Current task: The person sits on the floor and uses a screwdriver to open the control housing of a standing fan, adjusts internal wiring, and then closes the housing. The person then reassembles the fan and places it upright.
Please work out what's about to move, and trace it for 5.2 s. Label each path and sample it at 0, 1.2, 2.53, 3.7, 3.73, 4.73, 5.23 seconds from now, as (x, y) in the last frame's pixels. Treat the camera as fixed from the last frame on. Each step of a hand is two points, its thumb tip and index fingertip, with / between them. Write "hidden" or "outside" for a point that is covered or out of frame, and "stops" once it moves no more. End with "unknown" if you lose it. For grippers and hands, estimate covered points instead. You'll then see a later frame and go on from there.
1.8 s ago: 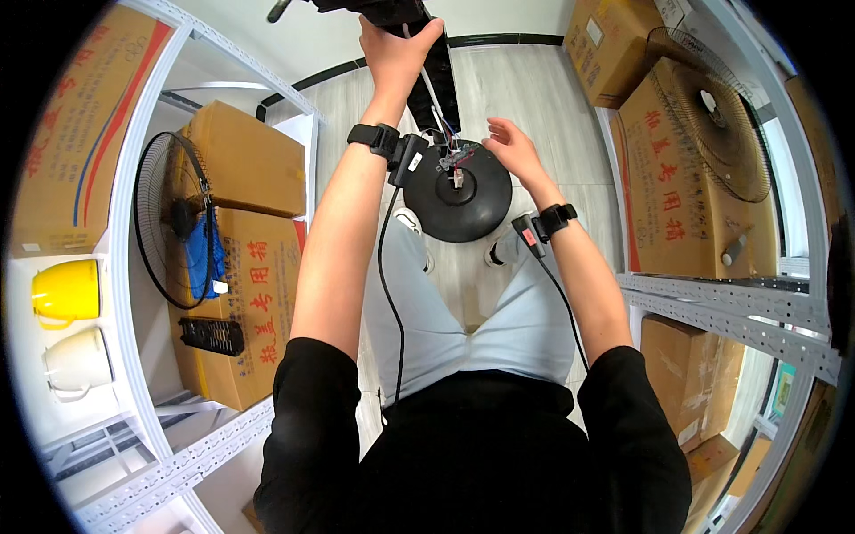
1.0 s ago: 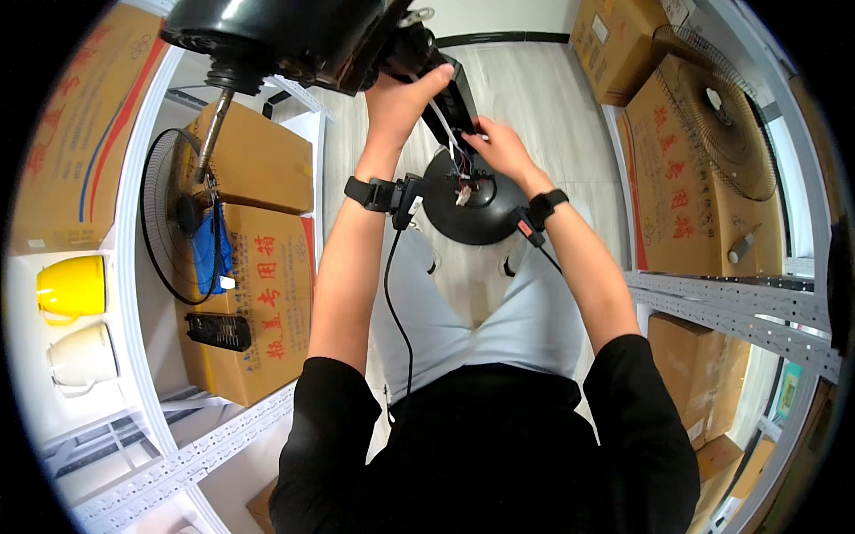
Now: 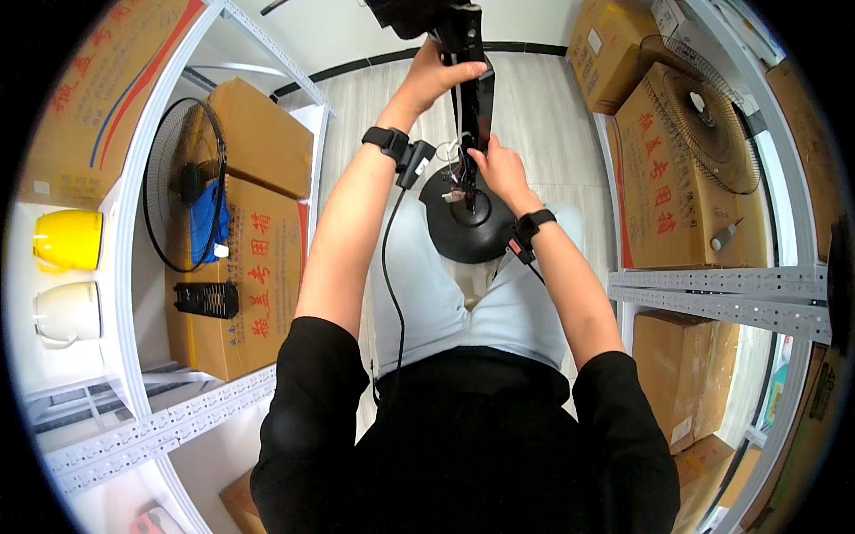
black standing fan: (472, 107) (450, 72) (446, 84) stops
black plastic control panel cover: (206, 299) (206, 299) (206, 299) (201, 305) (203, 304) (383, 174) (389, 190)
left hand: (484, 69)/(474, 45) (455, 164)/(429, 144) (381, 178)/(382, 172) (227, 303)/(238, 299) (229, 305)/(240, 300) (351, 181)/(386, 175) (354, 179)/(382, 168)
right hand: (471, 152)/(488, 140) (455, 126)/(472, 116) (473, 178)/(475, 173) (439, 211)/(437, 206) (434, 213)/(432, 208) (430, 203)/(420, 175) (452, 200)/(452, 195)

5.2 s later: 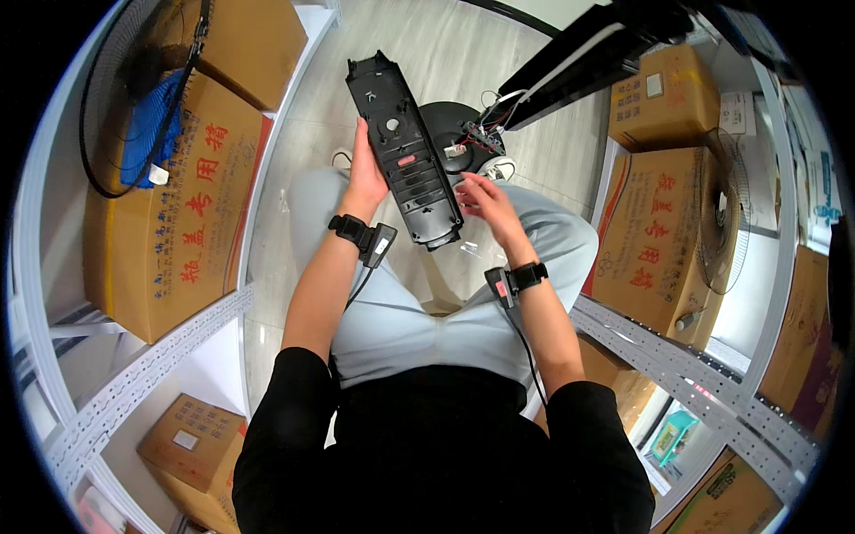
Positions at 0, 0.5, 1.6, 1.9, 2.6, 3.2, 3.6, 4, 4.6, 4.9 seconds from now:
black plastic control panel cover: (403, 151) (381, 150) (407, 155) (410, 151) (412, 157) (419, 165) (425, 169) (418, 163) stops
round white timer switch with red wires: (454, 151) (453, 146) (404, 139) (412, 136) (411, 134) (396, 135) (395, 130) (400, 134) (419, 139) (418, 135)
gray-handled screwdriver: (687, 319) (687, 319) (687, 319) (687, 319) (687, 319) (687, 319) (694, 320) (651, 291) (476, 199) (458, 148)
left hand: (361, 117)/(399, 115) (340, 129)/(376, 121) (377, 128)/(403, 125) (383, 128)/(401, 123) (406, 136)/(404, 124) (391, 137)/(404, 130) (393, 135)/(402, 129) (410, 138)/(418, 131) (419, 140)/(388, 114) (417, 138)/(375, 107)
right hand: (466, 185)/(463, 175) (452, 157)/(469, 144) (414, 135)/(411, 140) (421, 130)/(419, 139) (426, 137)/(436, 152) (650, 280)/(647, 279) (678, 312)/(683, 315) (698, 322)/(697, 324) (484, 228)/(489, 194) (468, 163)/(478, 145)

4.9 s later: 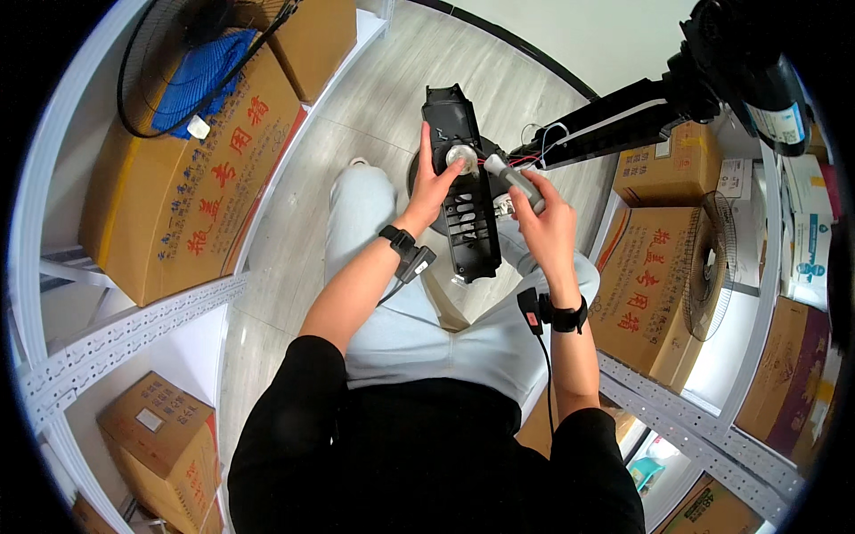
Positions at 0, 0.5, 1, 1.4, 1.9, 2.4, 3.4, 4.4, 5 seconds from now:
gray-handled screwdriver: (510, 178) (512, 172) (536, 202) (531, 210) (530, 210) (529, 210) (524, 194) (508, 200) (498, 186)
left hand: (463, 161)/(427, 124) (465, 162)/(447, 130) (462, 162)/(463, 157) (464, 165)/(467, 155) (463, 163)/(466, 157) (462, 163)/(466, 158) (466, 168)/(471, 161) (448, 149)/(472, 159) (451, 148)/(475, 159)
right hand: (515, 192)/(523, 178) (518, 182)/(526, 170) (547, 213)/(550, 199) (545, 221)/(543, 207) (544, 223)/(544, 209) (541, 224)/(543, 210) (537, 213)/(541, 186) (520, 216)/(532, 197) (503, 192)/(523, 162)

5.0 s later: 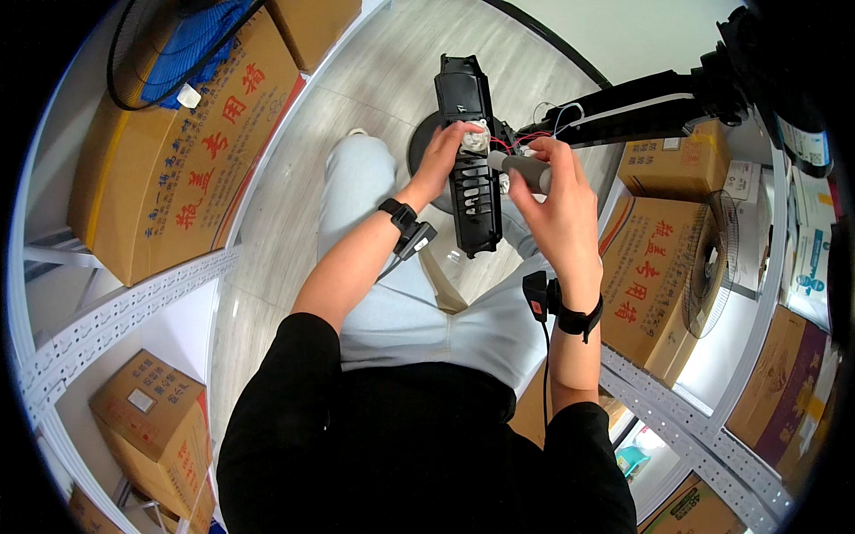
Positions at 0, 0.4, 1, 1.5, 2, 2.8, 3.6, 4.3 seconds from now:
black plastic control panel cover: (469, 156) (469, 154) (469, 153) (469, 154) (469, 155) (471, 156) (461, 146) (456, 137)
gray-handled screwdriver: (513, 164) (510, 159) (518, 160) (519, 163) (520, 165) (517, 159) (499, 175) (479, 179)
left hand: (457, 122)/(482, 134) (459, 125)/(481, 136) (459, 126)/(482, 132) (459, 125)/(482, 133) (453, 121)/(481, 132) (452, 121)/(463, 102) (468, 132)/(452, 114) (464, 129)/(455, 112)
right hand: (514, 171)/(538, 141) (524, 165)/(543, 138) (521, 168)/(541, 132) (535, 173)/(554, 141) (535, 166)/(547, 148) (531, 164)/(550, 143) (506, 195)/(512, 167) (481, 205)/(485, 176)

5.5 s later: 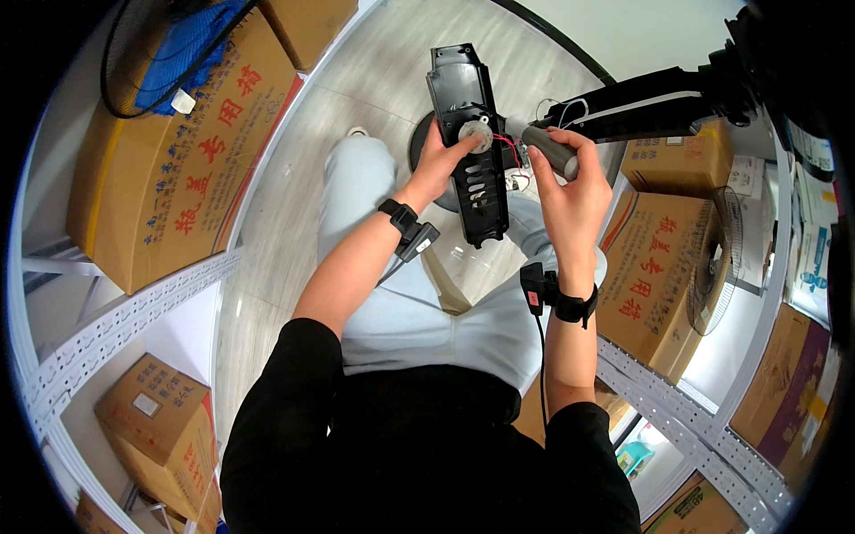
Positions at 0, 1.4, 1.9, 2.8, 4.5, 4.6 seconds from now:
gray-handled screwdriver: (536, 140) (545, 164) (548, 166) (550, 164) (550, 142) (550, 144)
left hand: (479, 137)/(465, 113) (467, 130)/(470, 122) (466, 131)/(468, 123) (471, 134)/(475, 129) (485, 144)/(480, 120) (485, 144)/(480, 120)
right hand: (533, 150)/(554, 136) (548, 175)/(569, 164) (551, 176)/(572, 166) (553, 180)/(571, 163) (555, 146)/(577, 127) (553, 143)/(575, 126)

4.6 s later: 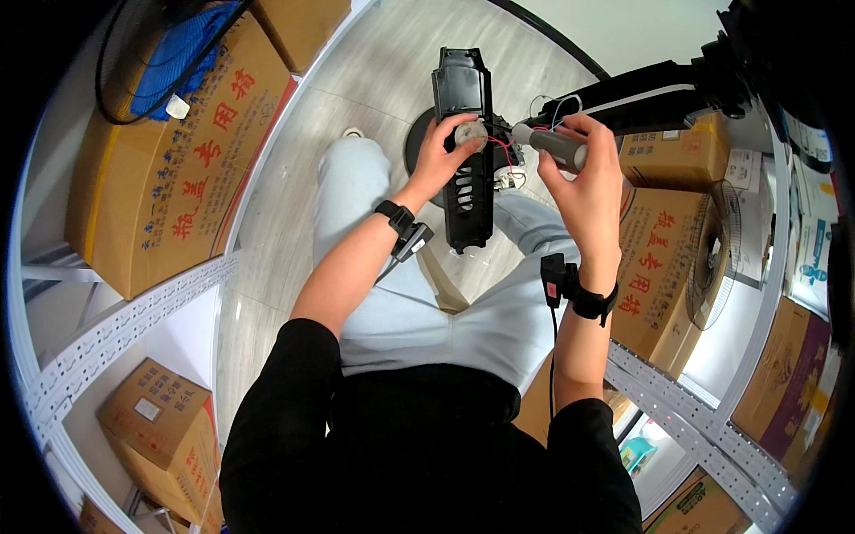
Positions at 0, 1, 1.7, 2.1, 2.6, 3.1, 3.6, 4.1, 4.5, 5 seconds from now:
left hand: (479, 143)/(474, 118) (480, 144)/(474, 117) (477, 142)/(458, 98) (478, 140)/(441, 98) (478, 144)/(441, 103) (476, 139)/(454, 110) stops

